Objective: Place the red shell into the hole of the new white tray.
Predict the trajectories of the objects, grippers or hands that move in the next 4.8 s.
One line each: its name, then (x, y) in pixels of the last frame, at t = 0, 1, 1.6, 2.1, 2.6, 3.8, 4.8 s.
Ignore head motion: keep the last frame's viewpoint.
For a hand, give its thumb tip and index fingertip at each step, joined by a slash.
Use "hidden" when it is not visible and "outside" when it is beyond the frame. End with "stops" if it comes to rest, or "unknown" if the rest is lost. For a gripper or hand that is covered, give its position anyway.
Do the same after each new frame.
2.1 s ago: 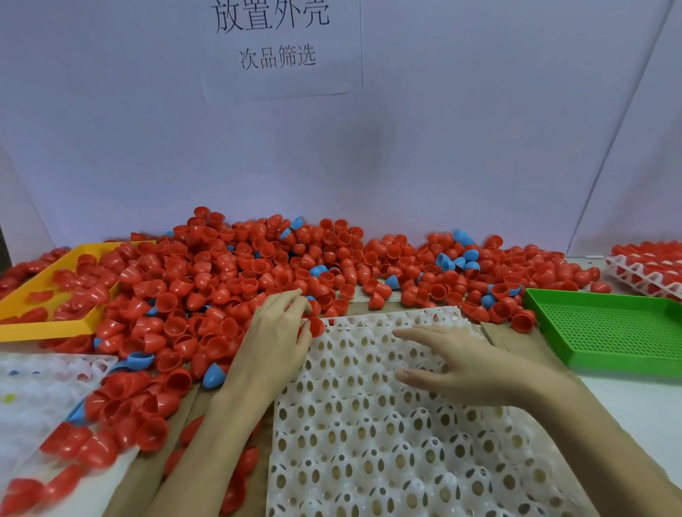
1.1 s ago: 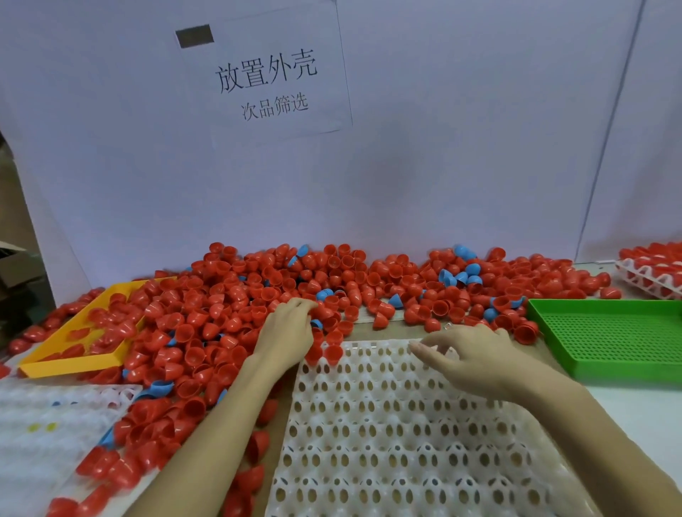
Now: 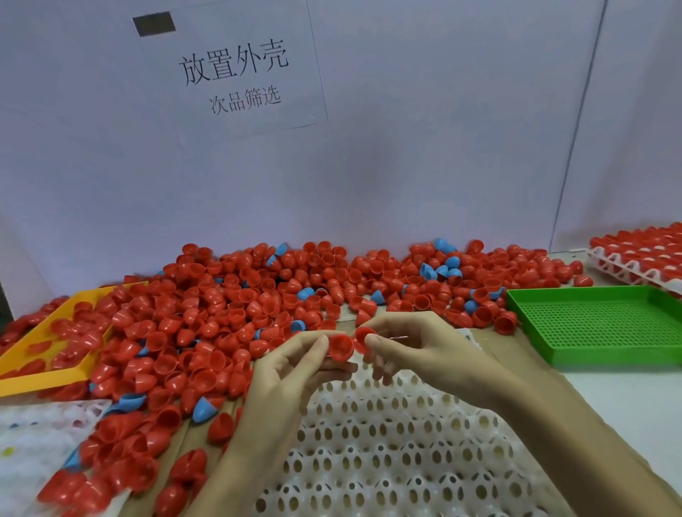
white perforated tray: (394, 426) (394, 426) (394, 426) (394, 426) (394, 426) (404, 435) (390, 439)
red plastic shell: (351, 344) (350, 361) (317, 351) (313, 355) (317, 358) (333, 350) (333, 350)
left hand: (325, 336)/(346, 336) (339, 363)/(341, 355) (321, 351)/(321, 339) (324, 348)/(326, 341) (309, 377)/(320, 374) (342, 361)/(345, 342) (297, 329)/(287, 315)
right hand: (366, 339)/(355, 340) (357, 386)/(362, 354) (364, 350)/(364, 337) (382, 351)/(376, 355) (383, 351)/(377, 357) (471, 329)/(448, 317) (381, 333)/(367, 336)

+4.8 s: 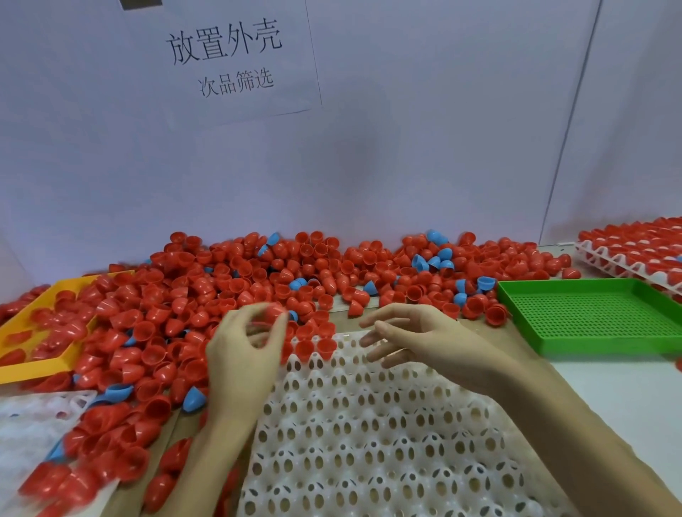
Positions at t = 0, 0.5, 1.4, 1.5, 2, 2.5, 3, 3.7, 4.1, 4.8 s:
red plastic shell: hidden (403, 290) (350, 344) (355, 341) (344, 346) (357, 348) (363, 352) (352, 356) (346, 342) (348, 328)
left hand: (289, 318)/(280, 305) (310, 340)/(310, 335) (374, 368)/(364, 339) (364, 365)/(356, 343) (343, 343)/(347, 336) (346, 351)/(356, 335) (346, 340)/(371, 346) (334, 331)/(361, 351) (336, 338)/(355, 338) (362, 359)/(364, 385)
right hand: (375, 322)/(361, 325) (422, 301)/(395, 275) (367, 344)/(349, 340) (370, 337)/(354, 335) (378, 337)/(366, 314) (376, 328)/(356, 329) (374, 315)/(365, 339) (374, 338)/(357, 338) (372, 335)/(372, 330) (362, 321)/(356, 318)

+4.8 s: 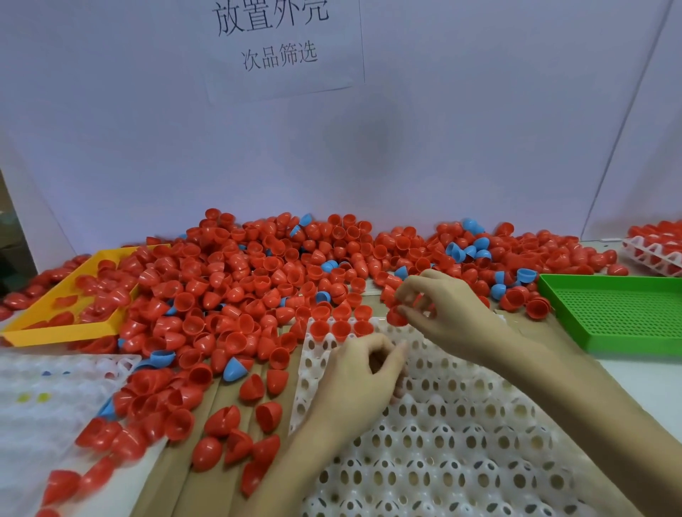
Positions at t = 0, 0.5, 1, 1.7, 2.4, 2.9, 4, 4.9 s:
red plastic shell: (396, 309) (383, 321) stops
red plastic shell: hidden hidden hidden (452, 271) (420, 332) (397, 315) hidden hidden
red plastic shell: hidden hidden hidden hidden hidden hidden (432, 274) (410, 321)
left hand: (405, 342)/(406, 367) (409, 344)/(410, 377) (410, 347)/(410, 380) (408, 340)/(412, 368) (422, 350)/(422, 323) (395, 312)/(392, 299) (336, 292)/(340, 295) (403, 335)/(399, 301)
right hand: (402, 304)/(395, 301) (382, 315)/(382, 312) (445, 277)/(441, 261) (452, 269)/(449, 268) (433, 345)/(427, 287) (440, 336)/(431, 295) (441, 275)/(441, 275) (421, 349)/(413, 314)

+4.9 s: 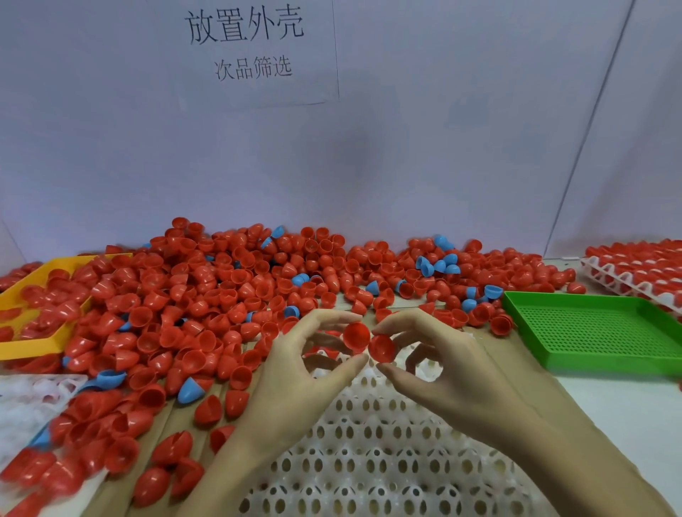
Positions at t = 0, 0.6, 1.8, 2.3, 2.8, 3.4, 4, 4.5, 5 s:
red plastic shell: (369, 342) (373, 339) (373, 360) (380, 368) (373, 338) stops
red plastic shell: hidden hidden hidden hidden hidden hidden (333, 273) (356, 306) (370, 356)
left hand: (365, 354)/(362, 320) (365, 341)/(367, 334) (372, 364)/(371, 335) (392, 395)/(371, 362) (386, 389)/(370, 382) (379, 381)/(360, 327) (376, 383)/(357, 350) (363, 351)/(358, 333) (351, 349)/(352, 341)
right hand: (383, 369)/(375, 334) (395, 344)/(382, 349) (392, 360)/(365, 348) (386, 368)/(377, 351) (378, 334)/(361, 329) (367, 280)/(357, 275) (339, 278)/(327, 265) (358, 301)/(351, 272) (364, 373)/(359, 302)

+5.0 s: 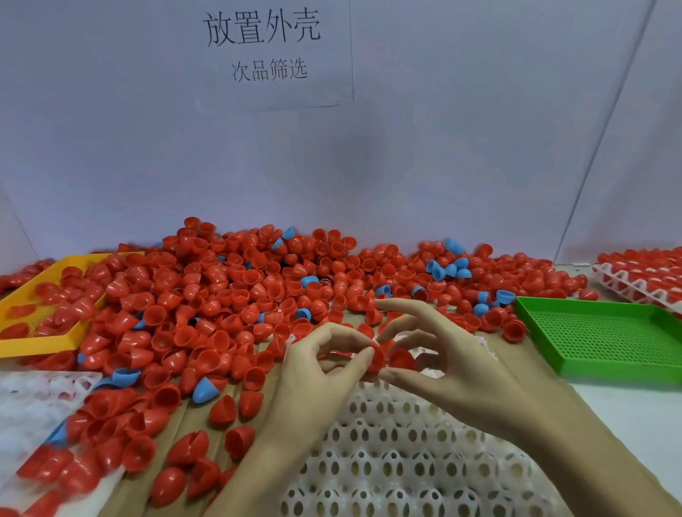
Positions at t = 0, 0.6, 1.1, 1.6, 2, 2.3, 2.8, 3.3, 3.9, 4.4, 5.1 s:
red plastic shell: (388, 359) (389, 348) (385, 345) (380, 346) (384, 345) (389, 367) (409, 332) (406, 340) stops
red plastic shell: hidden hidden hidden hidden hidden hidden hidden hidden hidden (350, 268) (395, 341)
left hand: (368, 352)/(369, 344) (349, 351)/(377, 331) (380, 352)/(370, 333) (359, 333)/(369, 352) (375, 343)/(376, 334) (384, 362)/(384, 337) (413, 395)/(414, 400) (413, 393)/(412, 398) (390, 370)/(397, 368) (389, 368)/(397, 367) (394, 357)/(388, 331)
right hand: (382, 376)/(378, 305) (399, 369)/(393, 342) (396, 363)/(387, 333) (404, 339)/(395, 345) (408, 343)/(393, 355) (395, 366)/(388, 352) (412, 326)/(402, 317) (403, 325)/(398, 321) (358, 282)/(328, 267) (354, 265)/(353, 258) (420, 336)/(396, 323)

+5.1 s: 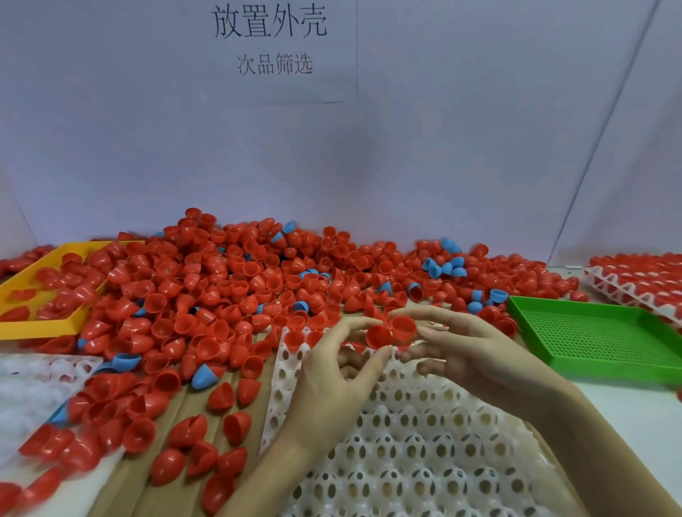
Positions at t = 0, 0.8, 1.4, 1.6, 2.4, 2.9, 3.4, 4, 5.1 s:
red plastic shell: (391, 333) (392, 360) (423, 330) (423, 333) (428, 336) (428, 336) hidden hidden hidden
red plastic shell: hidden hidden hidden hidden hidden hidden (271, 263) (392, 348) (401, 319)
left hand: (389, 348)/(384, 323) (384, 344)/(391, 330) (386, 351)/(396, 362) (385, 354)/(396, 365) (282, 291)/(290, 285) (255, 271)/(263, 258) (282, 267)/(294, 249) (375, 338)/(383, 319) (365, 336)/(356, 337)
right hand: (415, 329)/(393, 316) (398, 364)/(387, 352) (427, 326)/(417, 314) (427, 331)/(419, 325) (436, 325)/(425, 316) (430, 326)/(416, 322) (428, 326)/(414, 327) (403, 349)/(393, 333) (414, 314)/(391, 321)

